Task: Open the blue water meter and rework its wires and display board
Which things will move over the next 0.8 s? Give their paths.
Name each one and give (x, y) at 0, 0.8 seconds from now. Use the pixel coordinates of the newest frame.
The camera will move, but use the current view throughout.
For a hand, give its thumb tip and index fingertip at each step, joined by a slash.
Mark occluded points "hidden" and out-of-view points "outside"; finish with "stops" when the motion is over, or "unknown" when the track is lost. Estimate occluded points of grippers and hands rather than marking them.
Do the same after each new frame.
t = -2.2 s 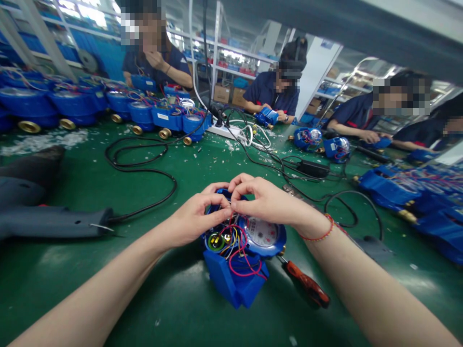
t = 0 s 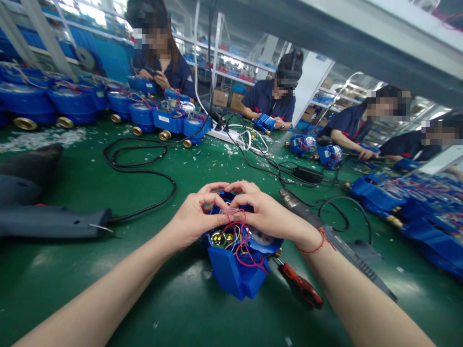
left hand: (238, 217)/(231, 216) (228, 220)/(222, 221)
right hand: (228, 216)/(228, 218) (313, 202)/(305, 195)

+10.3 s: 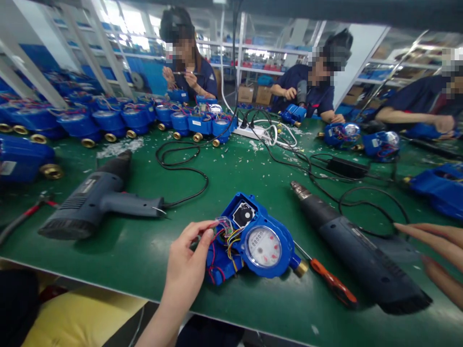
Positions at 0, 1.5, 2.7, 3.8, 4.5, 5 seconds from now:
blue water meter: (247, 243) (235, 242) (230, 242) (230, 242) (233, 241) (239, 246)
small display board with wires: (225, 227) (224, 228) (229, 229) (231, 225) (232, 223) (233, 220)
left hand: (213, 229)/(217, 225) (216, 235)/(219, 233) (233, 228)/(238, 231) stops

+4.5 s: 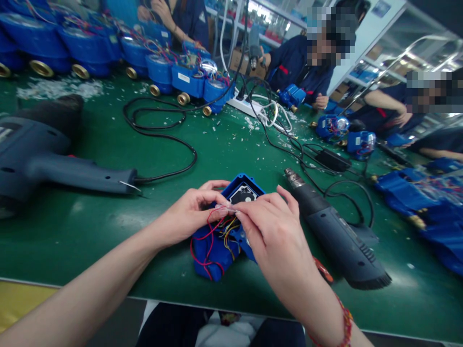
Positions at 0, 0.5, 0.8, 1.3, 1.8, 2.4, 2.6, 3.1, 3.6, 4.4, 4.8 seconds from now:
blue water meter: (231, 229) (237, 235) (237, 233) (239, 233) (240, 232) (241, 233) (237, 230) (233, 232) stops
small display board with wires: (231, 209) (232, 205) (231, 204) (231, 202) (229, 205) (227, 202) (226, 201) (227, 207) (219, 210) stops
left hand: (236, 211)/(233, 217) (233, 215)/(236, 218) (231, 212)/(236, 217) (227, 208)/(226, 213) (231, 209)/(230, 215) (229, 207)/(229, 216) (227, 200)/(221, 218) (241, 211)/(225, 223) (220, 198)/(216, 219) (218, 194)/(218, 211) (217, 193)/(218, 210)
right hand: (239, 213)/(233, 219) (233, 191)/(234, 204) (230, 188)/(226, 198) (233, 188)/(221, 190) (234, 195)/(222, 198) (232, 195)/(223, 204) (232, 198)/(227, 204) (228, 200)/(228, 206) (228, 210)/(231, 222) (230, 209)/(229, 225) (228, 213)/(229, 225)

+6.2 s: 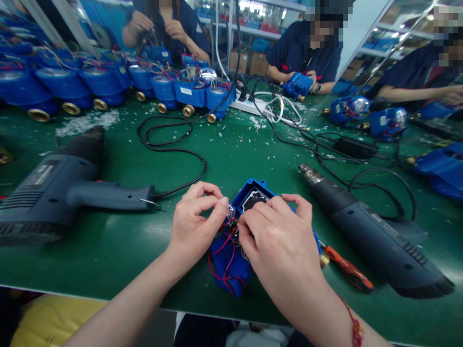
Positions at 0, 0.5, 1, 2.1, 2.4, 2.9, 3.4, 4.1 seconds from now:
left hand: (225, 199)/(229, 217) (228, 200)/(231, 219) (231, 201)/(235, 223) (235, 205)/(241, 220) (232, 205)/(241, 223) (233, 207)/(243, 211) (230, 210)/(242, 209) (233, 214)/(244, 207)
right hand: (243, 218)/(245, 233) (247, 213)/(246, 222) (249, 213)/(246, 222) (246, 216)/(244, 223) (247, 216)/(245, 223) (245, 216)/(244, 220) (244, 216)/(243, 223) (238, 213)/(233, 218)

